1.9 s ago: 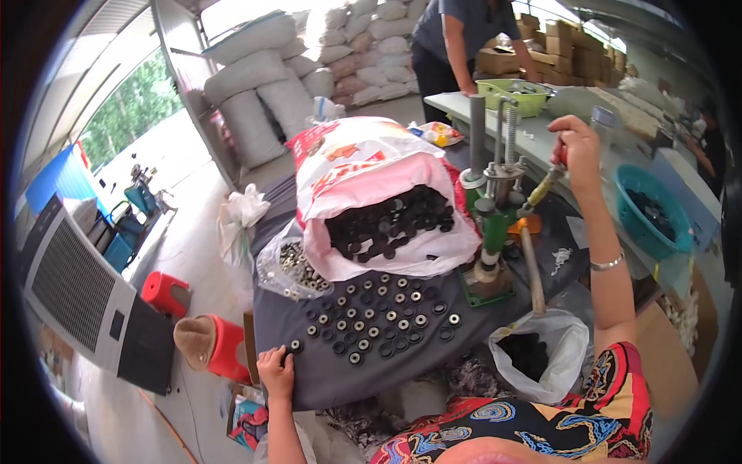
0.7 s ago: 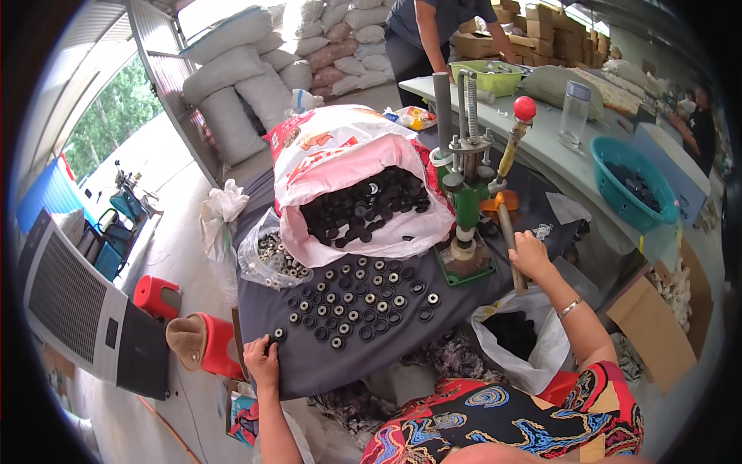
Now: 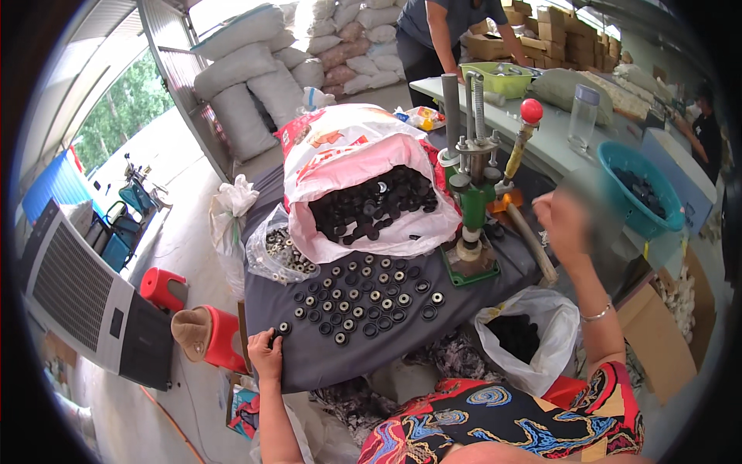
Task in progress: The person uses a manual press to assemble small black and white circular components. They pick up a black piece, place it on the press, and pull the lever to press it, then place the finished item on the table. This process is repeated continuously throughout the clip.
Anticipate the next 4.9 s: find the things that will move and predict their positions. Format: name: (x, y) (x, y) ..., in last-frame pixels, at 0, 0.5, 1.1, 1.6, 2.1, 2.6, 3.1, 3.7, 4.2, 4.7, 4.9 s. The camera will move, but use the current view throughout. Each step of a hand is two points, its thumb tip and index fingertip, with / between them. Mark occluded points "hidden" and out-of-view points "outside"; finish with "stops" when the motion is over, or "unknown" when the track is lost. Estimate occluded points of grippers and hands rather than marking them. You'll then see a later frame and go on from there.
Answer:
press lever with red knob: (517, 151) (517, 151) (517, 151) (517, 151) (514, 151) (512, 156) (531, 218) (521, 163) (519, 158) (517, 151) (512, 152)
black round plastic piece: (274, 339) (271, 344) (271, 345) (265, 342) (392, 276) (459, 246) (463, 246) hidden hidden hidden hidden
left hand: (279, 340)/(272, 332) (277, 343)/(270, 336) (278, 345)/(270, 337) (269, 343)/(262, 335) (400, 286)/(383, 261) (465, 252)/(451, 226) (469, 250)/(453, 225) (280, 331)/(278, 323) (321, 335)/(325, 322) (320, 337)/(320, 332) (320, 344)/(318, 339)
right hand: (537, 210)/(539, 205) (651, 177)/(669, 107) (646, 176)/(654, 116) (619, 117)/(615, 73) (517, 87)/(504, 90) (518, 90)/(504, 81) (565, 234)/(556, 223) (548, 102)/(535, 92) (538, 93)/(530, 87) (518, 95)/(505, 86) (514, 94)/(502, 88)

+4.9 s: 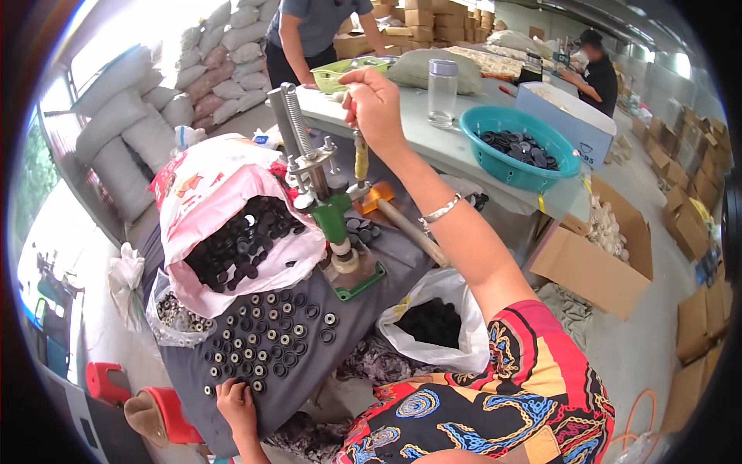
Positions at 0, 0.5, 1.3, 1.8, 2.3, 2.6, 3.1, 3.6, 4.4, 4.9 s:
press lever with red knob: (361, 151) (363, 153) (373, 143) (376, 141) (379, 140) (380, 139) (382, 146) (361, 152) (362, 153) (352, 158)
black round plastic piece: hidden (241, 389) (233, 393) (256, 391) (247, 401) (242, 406) (242, 406) (242, 406) (244, 405) (241, 412)
left hand: (247, 391)/(243, 387) (244, 392)/(237, 382) (241, 394)/(233, 384) (262, 390)/(254, 381) (228, 404)/(218, 395) (88, 351)/(68, 338) (71, 310)/(51, 301) (78, 332)/(57, 314) (248, 410)/(237, 399) (247, 414)/(239, 402)
right hand: (354, 88)/(340, 85) (360, 84)/(345, 81) (377, 65)/(364, 60) unknown

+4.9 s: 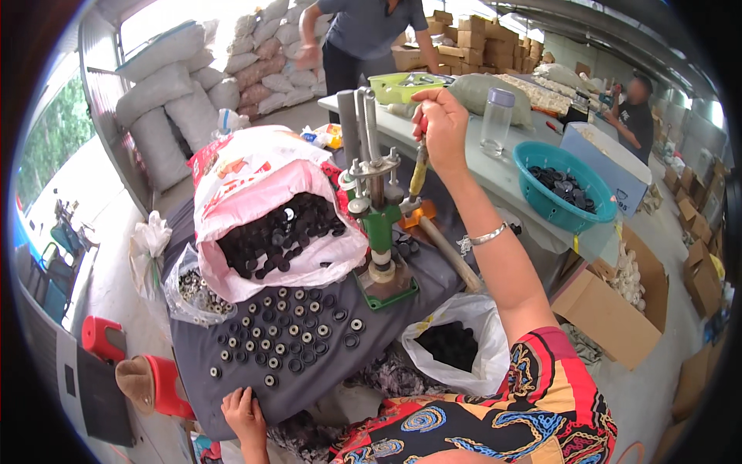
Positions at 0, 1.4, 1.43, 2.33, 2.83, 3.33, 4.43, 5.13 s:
press lever with red knob: (420, 172) (432, 170) (430, 170) (429, 168) (427, 168) (433, 175) (442, 164) (419, 170)
black round plastic piece: (249, 396) (269, 377) (269, 378) (268, 379) (358, 294) (384, 265) hidden hidden
left hand: (253, 398)/(247, 385) (280, 383)/(274, 371) (280, 384)/(274, 371) (277, 383)/(271, 372) (367, 296)/(348, 270) (391, 268)/(367, 240) (210, 364)/(208, 355) (226, 337)/(225, 327)
right hand: (433, 101)/(420, 99) (440, 102)/(427, 100) (440, 102)/(427, 100) (435, 101)/(421, 98) (437, 96)/(424, 91) (456, 111)/(442, 106) (460, 96)/(446, 87) (436, 102)/(423, 94)

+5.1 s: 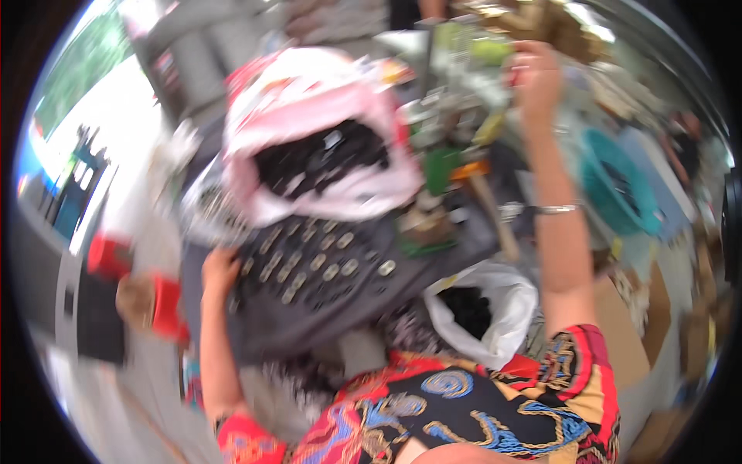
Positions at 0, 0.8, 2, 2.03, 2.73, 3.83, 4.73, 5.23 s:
press lever with red knob: (493, 122) (503, 125) (508, 124) (508, 125) (494, 120) (504, 206) (511, 131) (509, 126)
black ring with metal insert: (228, 292) (228, 292) (242, 299) (241, 300) (376, 243) hidden hidden hidden
black ring with metal insert: (242, 275) (242, 275) (242, 275) (242, 275) (242, 275) (242, 275) (251, 284) (257, 290)
left hand: (239, 260)/(239, 249) (213, 295)/(214, 280) (241, 306)/(237, 293) (241, 307)/(237, 293) (382, 247)/(367, 215) (407, 234)/(400, 203) (263, 283)/(262, 270) (260, 288)/(258, 271)
right hand: (525, 59)/(513, 47) (526, 60)/(514, 49) (531, 66)/(518, 56) (529, 66)/(516, 55) (517, 50)/(506, 41) (535, 241)/(534, 228) (547, 71)/(536, 53) (532, 66)/(519, 54)

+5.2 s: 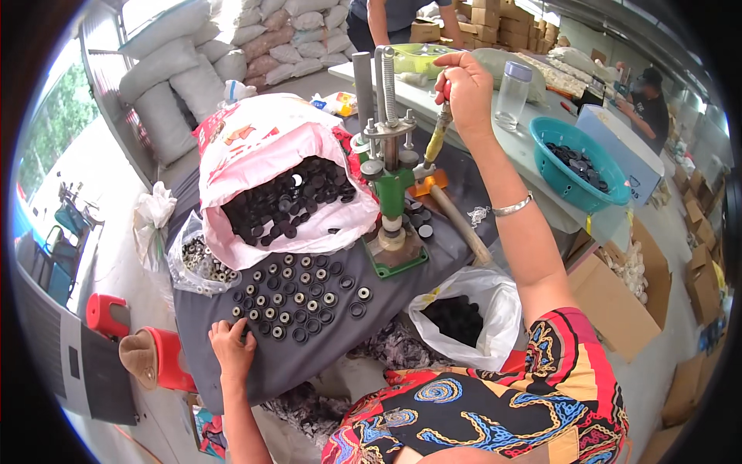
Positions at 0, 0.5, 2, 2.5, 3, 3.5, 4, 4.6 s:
press lever with red knob: (438, 137) (425, 136) (456, 132) (448, 132) (438, 132) (439, 133) (434, 133) (448, 149)
black ring with metal insert: (243, 336) (234, 340) (234, 340) (226, 334) (230, 332) (229, 338) (339, 278) (387, 235)
left hand: (248, 336)/(243, 320) (253, 361)/(243, 352) (221, 343)/(214, 335) (234, 336)/(226, 327) (232, 342)/(226, 331) (235, 342)/(228, 333) (346, 278)/(328, 258) (395, 236)/(375, 212)
right hand: (448, 73)/(434, 65) (427, 64)/(413, 57) (476, 52)/(463, 48) unknown

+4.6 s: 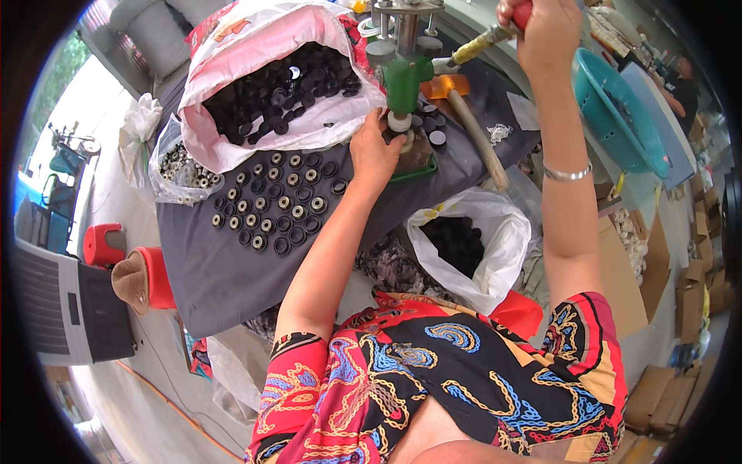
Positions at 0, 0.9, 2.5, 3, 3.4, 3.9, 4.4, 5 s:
press lever with red knob: (481, 43) (485, 34) (482, 24) (475, 26) (470, 28) (462, 31) (470, 45) (482, 110)
black ring with metal insert: (217, 220) (217, 220) (215, 235) (215, 232) (220, 228) (363, 150) (389, 136) hidden
left hand: (401, 139)/(380, 109) (207, 218)/(208, 209) (221, 235)/(216, 223) (225, 235)/(219, 223) (228, 232)/(222, 220) (372, 162)/(351, 132) (399, 140)/(379, 113) (326, 176)/(323, 158)

